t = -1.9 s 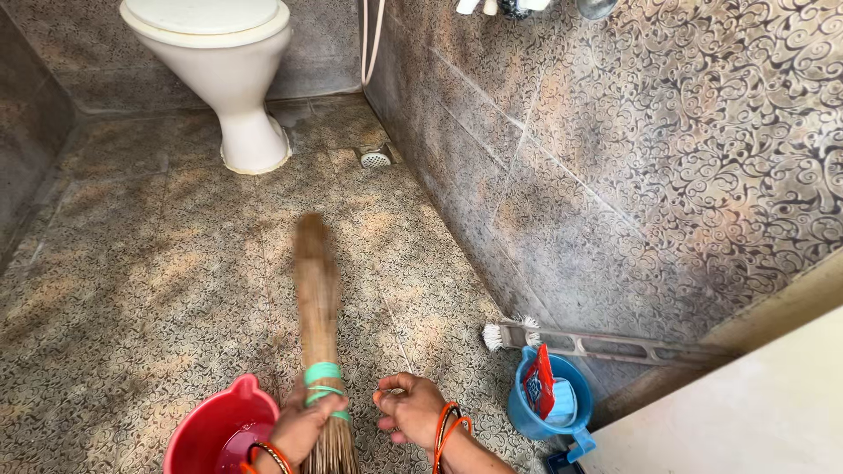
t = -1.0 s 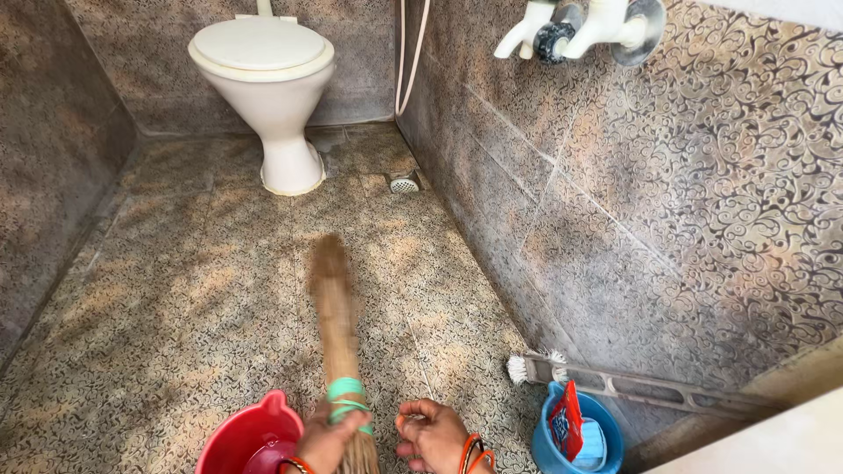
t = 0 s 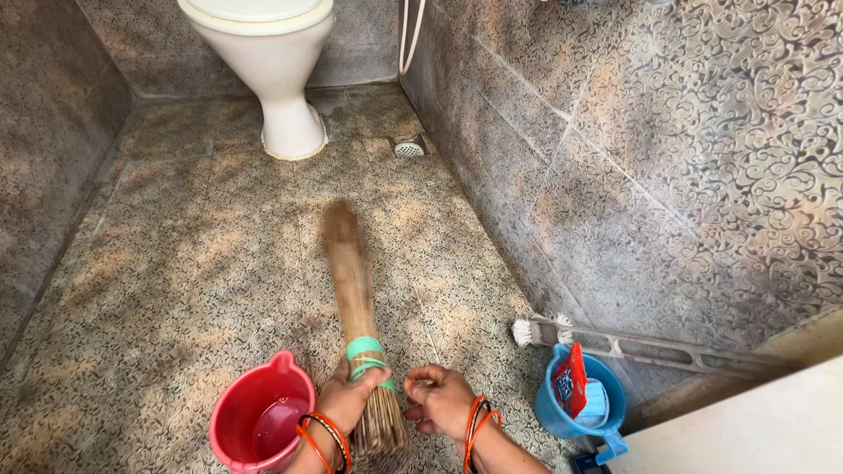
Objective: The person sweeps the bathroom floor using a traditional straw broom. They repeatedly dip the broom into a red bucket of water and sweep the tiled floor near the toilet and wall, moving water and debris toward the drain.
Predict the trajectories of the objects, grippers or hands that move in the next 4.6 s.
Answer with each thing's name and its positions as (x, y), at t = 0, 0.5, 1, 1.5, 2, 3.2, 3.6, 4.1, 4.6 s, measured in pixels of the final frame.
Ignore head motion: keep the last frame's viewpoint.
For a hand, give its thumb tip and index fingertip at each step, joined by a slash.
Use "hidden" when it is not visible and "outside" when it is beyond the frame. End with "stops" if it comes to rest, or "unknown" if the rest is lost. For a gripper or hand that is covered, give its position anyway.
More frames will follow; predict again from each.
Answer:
straw broom with green bands: (358, 327) (306, 308) (350, 323) (425, 329) (440, 325) (526, 438) outside outside outside
left hand: (381, 369)/(367, 362) (317, 349)/(311, 344) (366, 374)/(356, 368) (398, 392)/(400, 398) (396, 388)/(410, 389) outside/(449, 458) (417, 461)/(416, 436) (406, 465)/(407, 439) (390, 464)/(393, 436)
right hand: (409, 386)/(407, 377) (410, 387)/(407, 380) (408, 370)/(410, 380) (408, 384)/(406, 382) (448, 384)/(444, 380) outside outside outside outside

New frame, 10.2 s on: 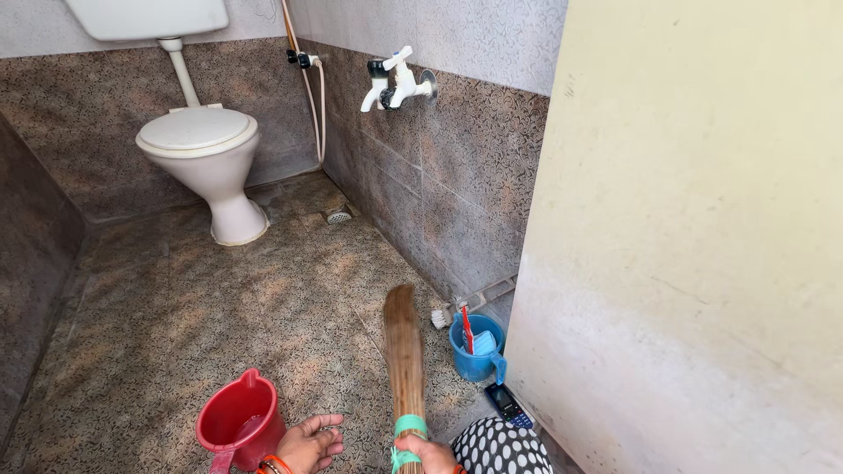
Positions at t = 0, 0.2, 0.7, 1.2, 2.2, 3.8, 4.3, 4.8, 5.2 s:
straw broom with green bands: (408, 395) (411, 393) (412, 390) (411, 392) (414, 396) hidden (401, 415) (360, 451) (401, 414)

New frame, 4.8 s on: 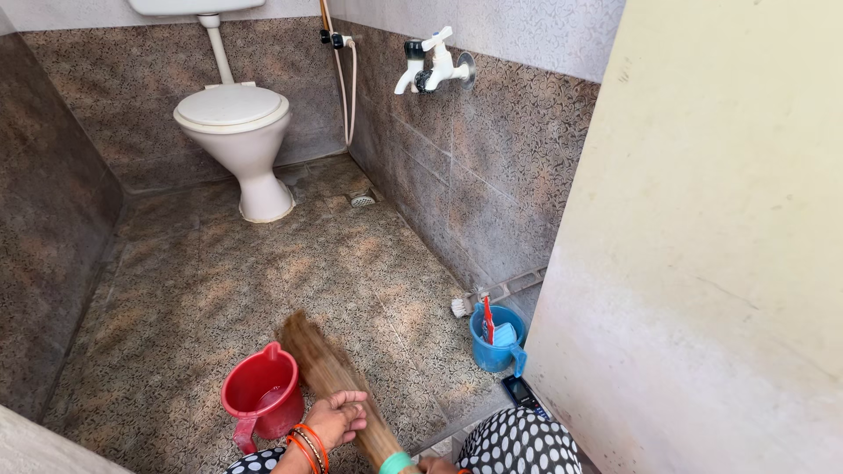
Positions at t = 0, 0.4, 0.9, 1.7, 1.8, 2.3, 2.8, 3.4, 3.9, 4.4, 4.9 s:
straw broom with green bands: (374, 435) (416, 402) (380, 426) (366, 364) (361, 361) (323, 370) (384, 369) (389, 378) (346, 370) (397, 371) (366, 368)
left hand: (359, 406)/(366, 398) (355, 409)/(363, 400) (352, 408)/(352, 387) (351, 392)/(361, 406) (349, 388)/(365, 411) (350, 409)/(308, 396) (383, 423)/(337, 396) (391, 437)/(370, 406) (372, 412)/(336, 400) (391, 425)/(365, 404) (381, 416)/(361, 413)
right hand: outside/(406, 471) (411, 461)/(423, 453) outside/(409, 470) (359, 406)/(362, 388) (358, 400)/(361, 383) (391, 360)/(388, 357) (401, 369)/(397, 366) (410, 373)/(406, 371) (423, 369)/(419, 367) (405, 381)/(403, 382) (414, 379)/(412, 378)

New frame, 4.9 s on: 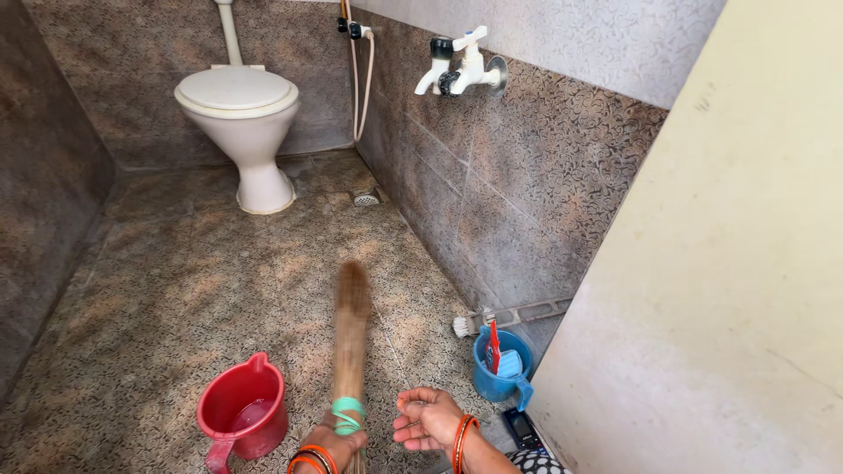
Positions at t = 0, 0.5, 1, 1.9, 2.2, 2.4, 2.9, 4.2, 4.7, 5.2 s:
straw broom with green bands: (349, 382) (310, 377) (372, 381) (346, 375) (323, 366) (285, 375) (346, 379) (335, 383) (373, 358) (333, 360)
left hand: (362, 438)/(340, 430) (337, 415)/(293, 407) (370, 439)/(341, 407) (355, 415)/(328, 409) (335, 397)/(309, 396) (318, 395)/(283, 403) (362, 420)/(352, 410) (360, 430)/(349, 417) (360, 433)/(349, 420) (354, 426)/(340, 413)
right hand: (402, 404)/(400, 401) (398, 408)/(394, 406) (394, 416)/(388, 411) (359, 426)/(369, 411) (365, 426)/(373, 414) (369, 424)/(379, 412) (360, 437)/(377, 420) (381, 438)/(402, 404) (381, 433)/(404, 408) (363, 412)/(393, 384)

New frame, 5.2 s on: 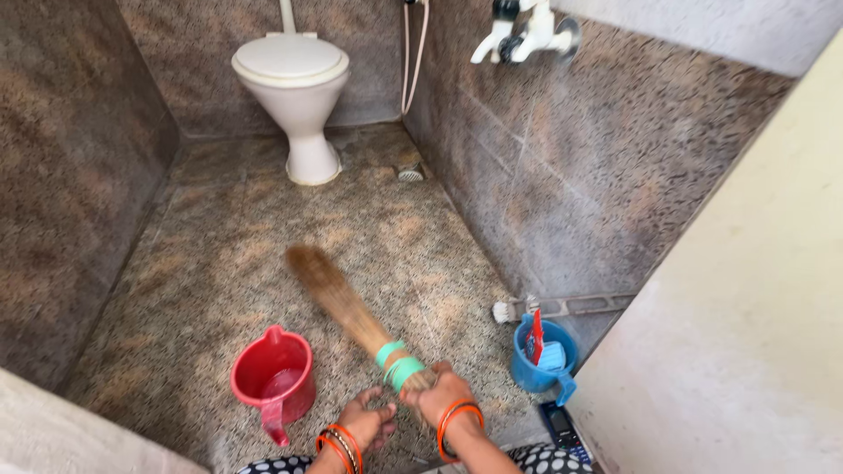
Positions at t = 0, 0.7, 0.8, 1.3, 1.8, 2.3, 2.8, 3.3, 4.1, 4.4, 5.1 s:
straw broom with green bands: (377, 340) (363, 337) (356, 345) (339, 350) (389, 328) (404, 314) (402, 311) (454, 313) (464, 297) (435, 297) (446, 296)
left hand: (393, 407)/(380, 391) (367, 378)/(363, 369) (365, 375)/(362, 367) (371, 364)/(376, 351) (372, 362)/(377, 351) (371, 360)/(380, 343) (392, 355)/(405, 335) (402, 356)/(411, 338) (384, 363)/(390, 349) stops
right hand: (405, 396)/(436, 371) (386, 424)/(408, 401) (386, 432)/(406, 385) (361, 423)/(368, 418) (384, 398)/(404, 365) (406, 365)/(417, 351) (414, 361)/(420, 347) (423, 363)/(444, 351) (456, 342)/(458, 344) (446, 338)/(439, 345) (455, 336)/(449, 343)

